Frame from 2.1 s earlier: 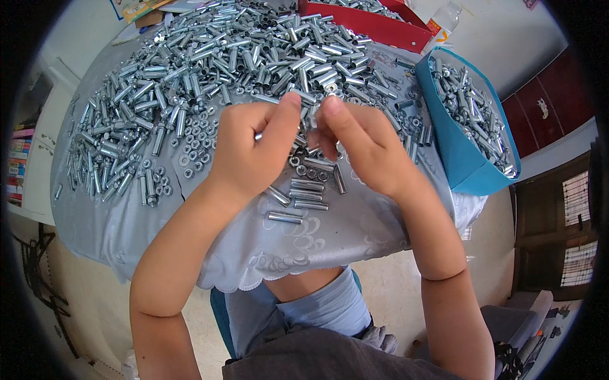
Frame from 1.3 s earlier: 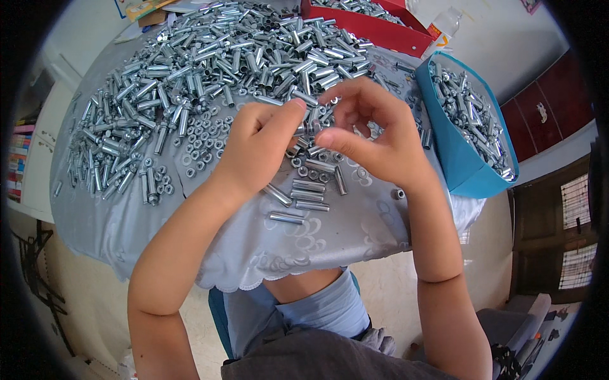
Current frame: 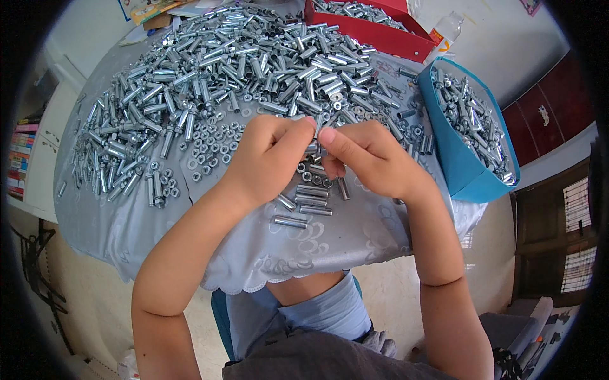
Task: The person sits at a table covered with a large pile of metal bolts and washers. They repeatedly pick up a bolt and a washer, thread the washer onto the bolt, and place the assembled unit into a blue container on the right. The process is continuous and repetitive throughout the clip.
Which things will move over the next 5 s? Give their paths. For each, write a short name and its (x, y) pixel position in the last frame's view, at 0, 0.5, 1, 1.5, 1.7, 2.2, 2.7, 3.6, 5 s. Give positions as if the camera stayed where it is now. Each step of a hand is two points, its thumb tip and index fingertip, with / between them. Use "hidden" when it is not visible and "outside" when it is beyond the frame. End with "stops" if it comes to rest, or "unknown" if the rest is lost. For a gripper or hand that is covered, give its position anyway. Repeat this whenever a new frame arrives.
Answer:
silver sleeve anchor bolt with nut: (310, 139) (313, 139) (248, 51) hidden hidden hidden hidden hidden hidden
silver metal sleeve: (285, 201) (285, 201) (285, 201) (285, 201) (285, 201) (282, 200) (318, 131) (300, 98) (285, 125)
threaded metal bolt: hidden hidden hidden hidden hidden hidden (350, 122) (352, 91) hidden
left hand: (307, 121)/(286, 156) (314, 124)/(290, 155) (259, 53)/(236, 40) (262, 133)/(277, 123) (279, 164)/(292, 151) (276, 209)/(285, 197) (310, 149)/(317, 121) (299, 113)/(303, 77) (322, 119)/(307, 129)
right hand: (318, 160)/(331, 161) (321, 133)/(327, 163) (393, 65)/(385, 96) (384, 70)/(374, 100) (381, 71)/(372, 100) (379, 76)/(376, 92) (340, 132)/(335, 121) (355, 96)/(355, 70) (326, 137)/(327, 127)

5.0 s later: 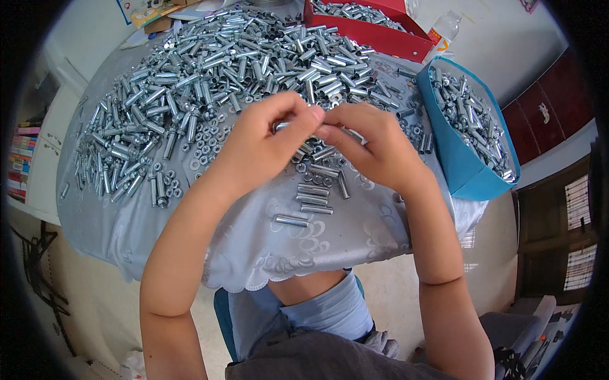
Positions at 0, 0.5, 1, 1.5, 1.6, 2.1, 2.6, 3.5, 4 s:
silver metal sleeve: (284, 125) (262, 113) (260, 113) (267, 115) (265, 116) (277, 125) hidden hidden (286, 130)
flat metal washer: hidden hidden (359, 148) (357, 147) (356, 147) (325, 115) (326, 110) (328, 111) hidden
left hand: (320, 118)/(306, 129) (300, 95)/(288, 127) (299, 95)/(287, 128) (305, 97)/(285, 130) (304, 99)/(284, 131) (313, 107)/(305, 138) (317, 101)/(304, 142) (317, 99)/(300, 140) (331, 119)/(324, 141)
right hand: (325, 137)/(326, 127) (372, 188)/(364, 164) (368, 157)/(366, 144) (368, 152)/(363, 141) (367, 153)/(363, 142) (337, 123)/(335, 111) (333, 117)/(332, 109) (335, 117)/(328, 112) (329, 134)/(324, 106)

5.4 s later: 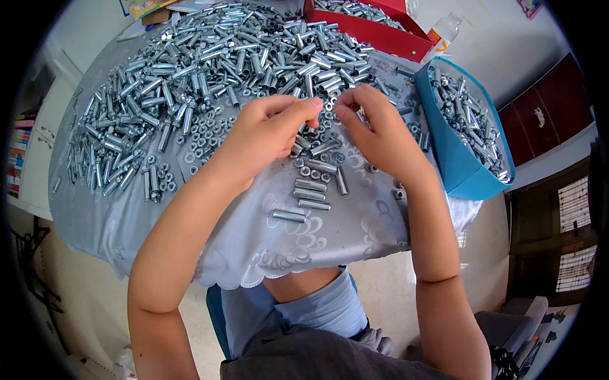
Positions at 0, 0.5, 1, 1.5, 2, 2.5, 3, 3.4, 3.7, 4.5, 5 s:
silver hex nut: (339, 158) (339, 158) (339, 158) (339, 158) (339, 159) (336, 117) (320, 123) (322, 126) (324, 128) (321, 125) (324, 134)
left hand: (317, 101)/(310, 130) (322, 100)/(316, 130) (323, 100)/(316, 127) (313, 103)/(311, 125) (310, 100)/(308, 125) (321, 111)/(318, 134) (316, 100)/(308, 138) (314, 101)/(289, 144) (312, 100)/(291, 144) (308, 93)/(286, 143) (302, 84)/(282, 142)
right hand: (339, 117)/(342, 110) (334, 108)/(329, 106) (328, 119)/(326, 110) (330, 140)/(333, 119) (352, 166)/(344, 152) (338, 129)/(337, 115) (323, 135)/(327, 121) (328, 138)/(330, 135) (323, 144)/(327, 117) (323, 150)/(326, 128) (323, 145)/(331, 128)

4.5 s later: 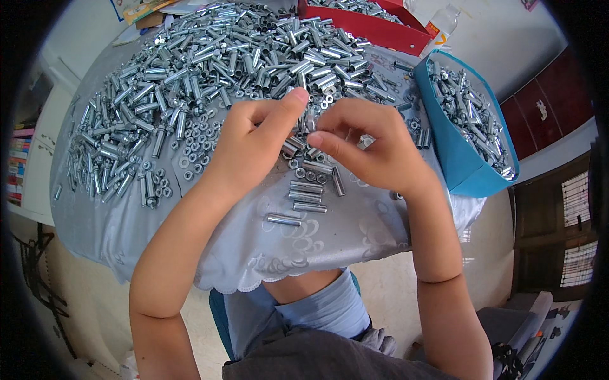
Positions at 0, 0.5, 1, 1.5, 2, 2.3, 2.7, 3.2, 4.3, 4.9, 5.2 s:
silver metal sleeve: (296, 125) (295, 132) (295, 138) (296, 137) (297, 137) (297, 138) (282, 140) hidden hidden hidden hidden
flat metal washer: (307, 125) (308, 133) (305, 138) (306, 138) hidden hidden hidden hidden hidden hidden hidden
silver hex nut: (313, 125) (316, 134) (313, 139) (313, 138) (313, 139) (313, 139) hidden hidden hidden hidden hidden
silver metal sleeve: hidden hidden hidden hidden hidden hidden hidden hidden (259, 100) (272, 99) (271, 98)
left hand: (299, 92)/(278, 145) (291, 83)/(274, 144) (297, 88)/(284, 148) (295, 91)/(279, 150) (301, 97)/(284, 149) (294, 93)/(287, 141) (328, 134)/(299, 157) (217, 49)/(198, 50) (255, 107)/(270, 83) (268, 107)/(279, 82) (265, 108)/(278, 80)
right hand: (315, 151)/(319, 128) (316, 146)/(324, 128) (303, 158)/(313, 144) (304, 149)/(313, 136) (304, 159)/(310, 138) (304, 153)/(309, 139) (357, 83)/(337, 124) (388, 62)/(366, 100) (380, 63)/(375, 65) (347, 97)/(346, 72) (338, 101)/(340, 66)

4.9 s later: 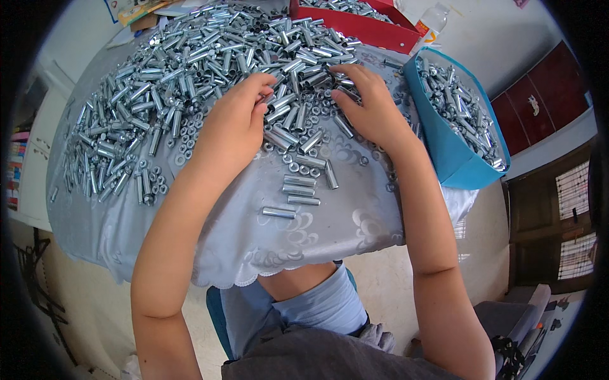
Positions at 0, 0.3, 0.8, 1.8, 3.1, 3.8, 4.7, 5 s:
silver metal sleeve: (265, 97) (265, 96) hidden hidden (283, 89) (292, 87) (292, 88) (293, 92)
threaded metal bolt: hidden hidden hidden hidden (310, 101) (330, 79) (299, 107) (310, 101)
left hand: (262, 105)/(273, 81) (259, 106)/(271, 79) (255, 103)/(264, 81) (253, 104)/(263, 81) (275, 86)/(280, 66) (277, 87)/(282, 75) (289, 92)/(293, 72) (285, 88)/(286, 86)
right hand: (338, 94)/(337, 70) (330, 98)/(331, 64) (323, 95)/(311, 75) (330, 100)/(329, 87) (328, 87)/(323, 77) (352, 69)/(344, 58) (301, 123)/(316, 98) (306, 112)/(321, 101)

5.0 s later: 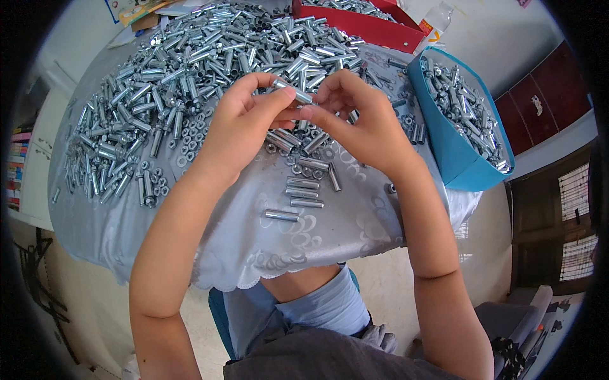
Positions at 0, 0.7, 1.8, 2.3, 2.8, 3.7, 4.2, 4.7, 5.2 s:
silver metal sleeve: (296, 93) (301, 121) hidden hidden hidden hidden hidden hidden hidden
flat metal washer: hidden hidden hidden (329, 154) (322, 136) (316, 116) (316, 120) (312, 110) hidden
left hand: (287, 89)/(289, 87) (312, 101)/(299, 134) (294, 86)/(285, 119) (297, 93)/(286, 123) (296, 91)/(285, 124) (308, 103)/(310, 128) (306, 106)/(307, 134) (306, 100)/(305, 126) (308, 97)/(303, 134)
right hand: (309, 113)/(324, 102) (314, 133)/(327, 122) (340, 159)/(336, 145) (340, 158)/(338, 146) (330, 143)/(328, 133) (320, 120)/(322, 110) (320, 123)/(320, 120) (317, 115)/(316, 112) (310, 120)/(312, 112)

